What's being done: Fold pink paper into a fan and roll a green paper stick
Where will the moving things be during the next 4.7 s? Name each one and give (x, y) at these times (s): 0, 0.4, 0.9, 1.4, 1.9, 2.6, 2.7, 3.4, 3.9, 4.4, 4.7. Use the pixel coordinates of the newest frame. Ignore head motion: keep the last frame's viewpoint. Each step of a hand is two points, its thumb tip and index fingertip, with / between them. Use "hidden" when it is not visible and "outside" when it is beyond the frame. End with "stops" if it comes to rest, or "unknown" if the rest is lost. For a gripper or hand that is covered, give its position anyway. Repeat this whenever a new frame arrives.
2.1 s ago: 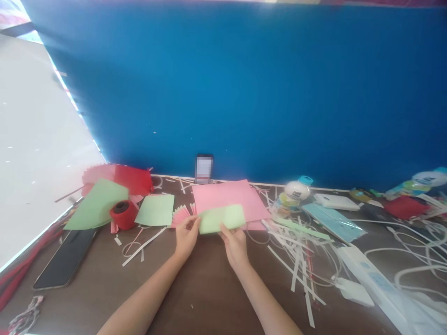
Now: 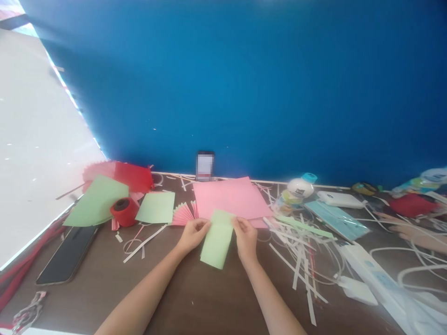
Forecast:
folded light green paper: (218, 239) (218, 240) (217, 239) (213, 225) (213, 219) (211, 212) (211, 212) (218, 223) (222, 236) (225, 228) (223, 216)
left hand: (210, 224)/(213, 227) (210, 224)/(213, 227) (209, 224)/(213, 226) (203, 218)/(206, 218) (204, 218)/(205, 217) (204, 218)/(205, 221) (203, 218)/(205, 220) (209, 223)/(210, 226) (214, 232)/(215, 238) (210, 228)/(211, 216) (200, 223)/(205, 219)
right hand: (233, 219)/(231, 219) (234, 218)/(232, 217) (233, 219)/(230, 218) (221, 224)/(221, 228) (221, 224)/(222, 229) (222, 223)/(222, 229) (223, 223)/(222, 230) (225, 223)/(225, 227) (235, 219)/(238, 230) (241, 217)/(244, 210) (244, 218)/(242, 212)

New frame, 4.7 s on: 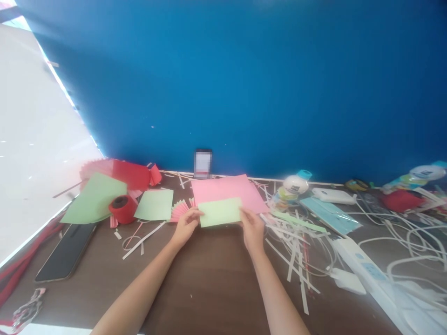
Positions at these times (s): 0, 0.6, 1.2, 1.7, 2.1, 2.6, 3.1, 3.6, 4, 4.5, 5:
folded light green paper: (221, 212) (219, 217) (219, 213) (217, 209) (217, 214) (216, 216) (217, 218) (219, 218) (220, 218) (221, 221) (221, 222)
left hand: (198, 220)/(203, 215) (200, 218)/(202, 213) (198, 218)/(203, 213) (201, 216)/(203, 217) (200, 215)/(193, 222) (201, 214)/(201, 211) (202, 215)/(203, 214) (204, 218)/(208, 220) (205, 219)/(208, 221) (209, 222)/(212, 224) (209, 224)/(212, 227)
right hand: (241, 214)/(239, 208) (239, 223)/(236, 214) (238, 221)/(235, 215) (236, 215)/(234, 213) (236, 214)/(234, 218) (234, 214)/(236, 210) (235, 215)/(235, 213) (236, 214)/(238, 208) (229, 216)/(228, 211) stops

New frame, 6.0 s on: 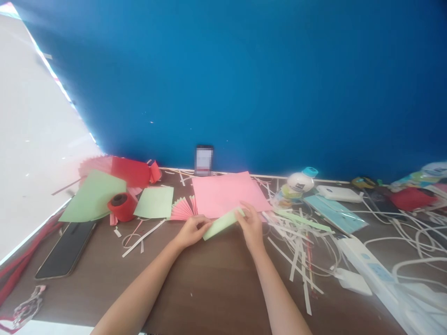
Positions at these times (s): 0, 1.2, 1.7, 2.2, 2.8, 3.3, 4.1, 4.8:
folded light green paper: (223, 223) (218, 225) (212, 235) (213, 235) (215, 233) (212, 227) (209, 217) (204, 215)
left hand: (210, 224)/(212, 229) (207, 224)/(207, 229) (213, 225)/(214, 231) (214, 227)/(213, 231) (213, 225)/(214, 231) (211, 221)/(212, 225) (207, 216)/(208, 218) (206, 214)/(202, 222)
right hand: (237, 212)/(238, 205) (232, 215)/(233, 215) (225, 217)/(224, 214) (228, 214)/(225, 217) (220, 218)/(222, 227) (217, 220)/(216, 223) (214, 223)/(212, 224) (213, 222)/(209, 228)

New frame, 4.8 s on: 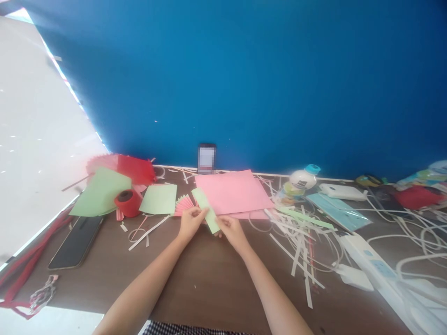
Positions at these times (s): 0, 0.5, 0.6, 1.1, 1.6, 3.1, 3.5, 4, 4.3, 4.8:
folded light green paper: (207, 211) (203, 214) (203, 214) (205, 214) (211, 218) (217, 214) (217, 219) (218, 214) (218, 215) (214, 214)
left hand: (209, 210)/(205, 218) (205, 207)/(209, 206) (202, 204)/(206, 203) (193, 199)/(197, 197) (197, 202)/(201, 200) (205, 209)/(205, 208) (210, 219)/(215, 215) (211, 217)/(207, 204) (211, 214)/(207, 207) (215, 218)/(212, 209)
right hand: (216, 218)/(212, 223) (214, 221)/(212, 226) (215, 221)/(213, 227) (222, 220)/(217, 222) (222, 220)/(221, 217) (235, 218)/(233, 219) (224, 221)/(219, 217) (229, 220)/(221, 215) (224, 219)/(219, 212) (222, 220)/(216, 218)

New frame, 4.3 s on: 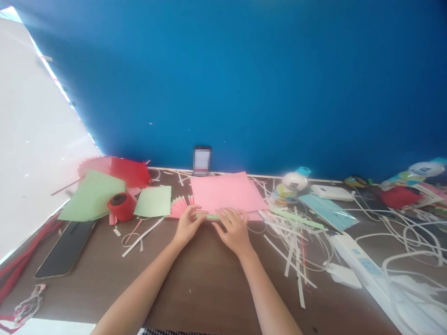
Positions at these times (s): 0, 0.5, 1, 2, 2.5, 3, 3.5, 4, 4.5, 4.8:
folded light green paper: (212, 217) (209, 217) (211, 218) (210, 220) (210, 221) (208, 218) (206, 215) (206, 218) (203, 215) (203, 215)
left hand: (206, 216)/(201, 209) (209, 221)/(207, 211) (208, 219)/(205, 218) (206, 216)/(206, 211) (205, 214)/(206, 206) stops
right hand: (219, 221)/(214, 214) (216, 222)/(211, 220) (215, 220)/(214, 220) (215, 222)/(209, 221) (215, 221)/(211, 222) (216, 221)/(214, 223) (214, 221)/(210, 219) (214, 222)/(210, 218) (214, 225)/(203, 219) (214, 226)/(202, 219)

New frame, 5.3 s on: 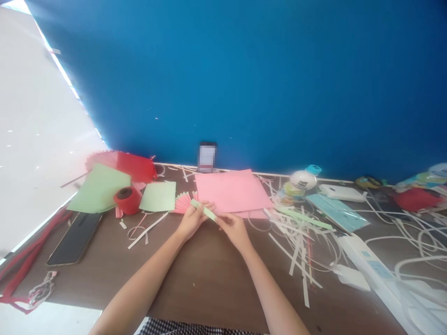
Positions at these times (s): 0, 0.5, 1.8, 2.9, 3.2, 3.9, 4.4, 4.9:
left hand: (204, 203)/(207, 203) (204, 203)/(209, 202) (204, 205)/(206, 201) (196, 198)/(204, 197) (195, 198)/(202, 195) (205, 205)/(210, 203) (207, 207)/(211, 204) (211, 215)/(211, 211)
right hand: (217, 218)/(215, 216) (215, 220)/(217, 222) (218, 217)/(218, 221) (222, 216)/(217, 223) (224, 215)/(224, 227) (218, 221)/(213, 215) (222, 219)/(217, 214) (228, 217)/(222, 215)

